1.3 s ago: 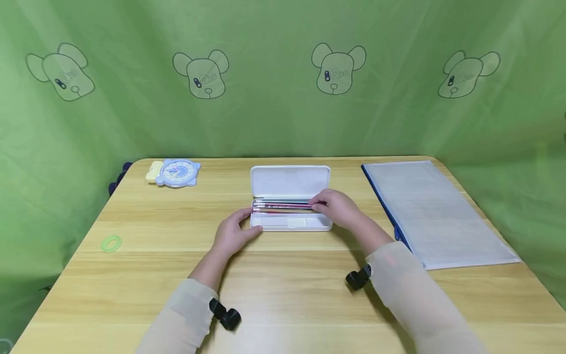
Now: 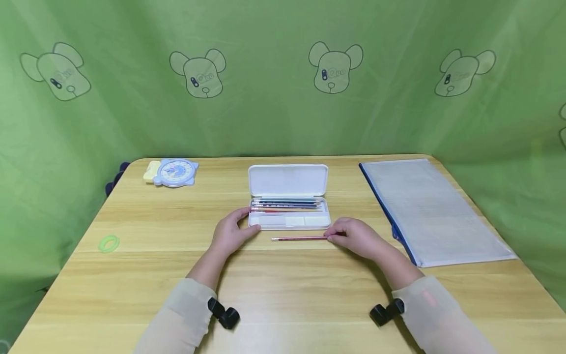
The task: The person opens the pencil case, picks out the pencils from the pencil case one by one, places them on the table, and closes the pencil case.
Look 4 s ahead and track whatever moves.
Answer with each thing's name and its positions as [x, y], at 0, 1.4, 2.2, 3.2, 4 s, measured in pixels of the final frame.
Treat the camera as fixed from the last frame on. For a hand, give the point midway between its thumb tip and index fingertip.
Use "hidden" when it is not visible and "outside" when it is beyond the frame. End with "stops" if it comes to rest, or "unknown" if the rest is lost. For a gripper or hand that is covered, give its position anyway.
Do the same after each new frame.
dark blue striped pencil: [287, 204] [287, 204] [289, 205] [303, 225] [308, 244]
right hand: [340, 236] [323, 204] [323, 204] [342, 226] [346, 242]

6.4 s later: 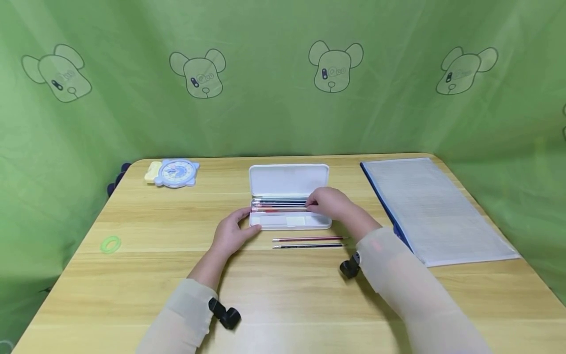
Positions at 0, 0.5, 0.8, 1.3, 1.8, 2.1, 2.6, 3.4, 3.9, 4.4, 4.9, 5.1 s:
yellow pencil: [289, 208] [290, 205] [294, 209] [303, 240] [309, 253] stops
right hand: [321, 209] [324, 207] [329, 211] [342, 238] [349, 250] [349, 252] [348, 249] [332, 206] [326, 202] [324, 203] [324, 203] [329, 204]

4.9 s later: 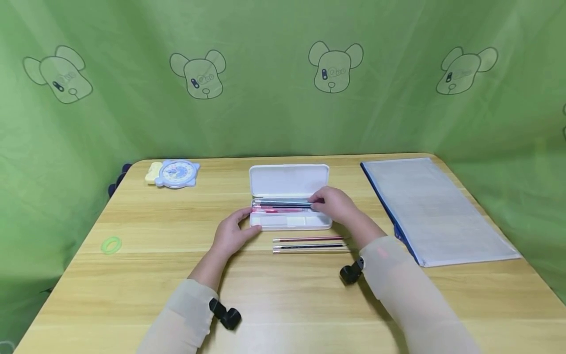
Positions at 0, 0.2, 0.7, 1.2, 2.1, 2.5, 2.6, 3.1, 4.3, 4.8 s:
teal striped pencil: [290, 200] [291, 201] [300, 230] [312, 254] [313, 260] stops
right hand: [325, 203] [329, 204] [344, 231] [352, 251] [353, 257] [350, 240] [348, 232] [328, 205] [321, 204] [327, 204]

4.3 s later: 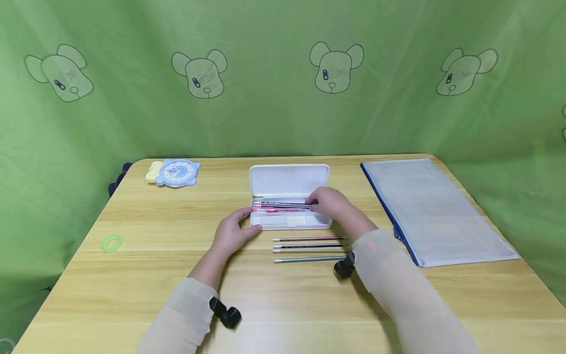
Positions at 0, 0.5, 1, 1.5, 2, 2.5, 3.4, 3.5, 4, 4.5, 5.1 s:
dark blue striped pencil: [290, 204] [292, 201] [302, 222] [312, 253] [315, 266] stops
right hand: [322, 204] [327, 204] [344, 225] [351, 253] [354, 263] [353, 263] [339, 213] [334, 209] [324, 203] [322, 204] [328, 201]

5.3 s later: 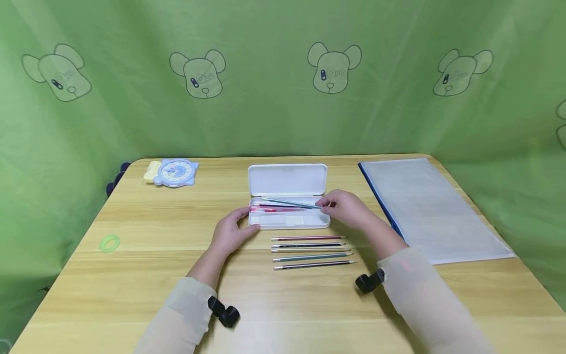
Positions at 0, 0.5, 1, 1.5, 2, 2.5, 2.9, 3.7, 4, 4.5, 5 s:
teal striped pencil: [294, 204] [308, 241] [313, 269] stops
right hand: [332, 206] [347, 241] [352, 264] [354, 267] [352, 265] [345, 239] [333, 209] [319, 205] [319, 206] [320, 204] [334, 202]

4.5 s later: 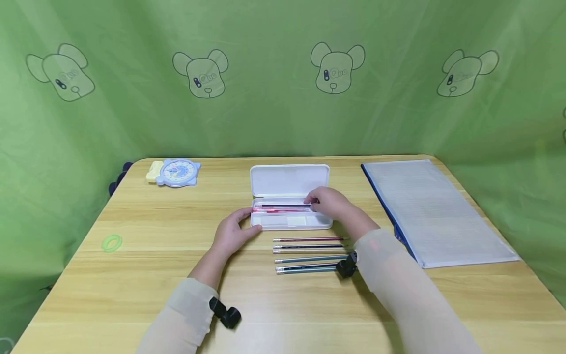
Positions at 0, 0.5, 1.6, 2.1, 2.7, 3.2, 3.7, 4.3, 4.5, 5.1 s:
dark navy pencil: [289, 206] [298, 203] [314, 268] [316, 275] stops
right hand: [322, 205] [336, 203] [360, 263] [359, 271] [359, 273] [356, 255] [349, 205] [345, 176] [341, 174] [342, 181]

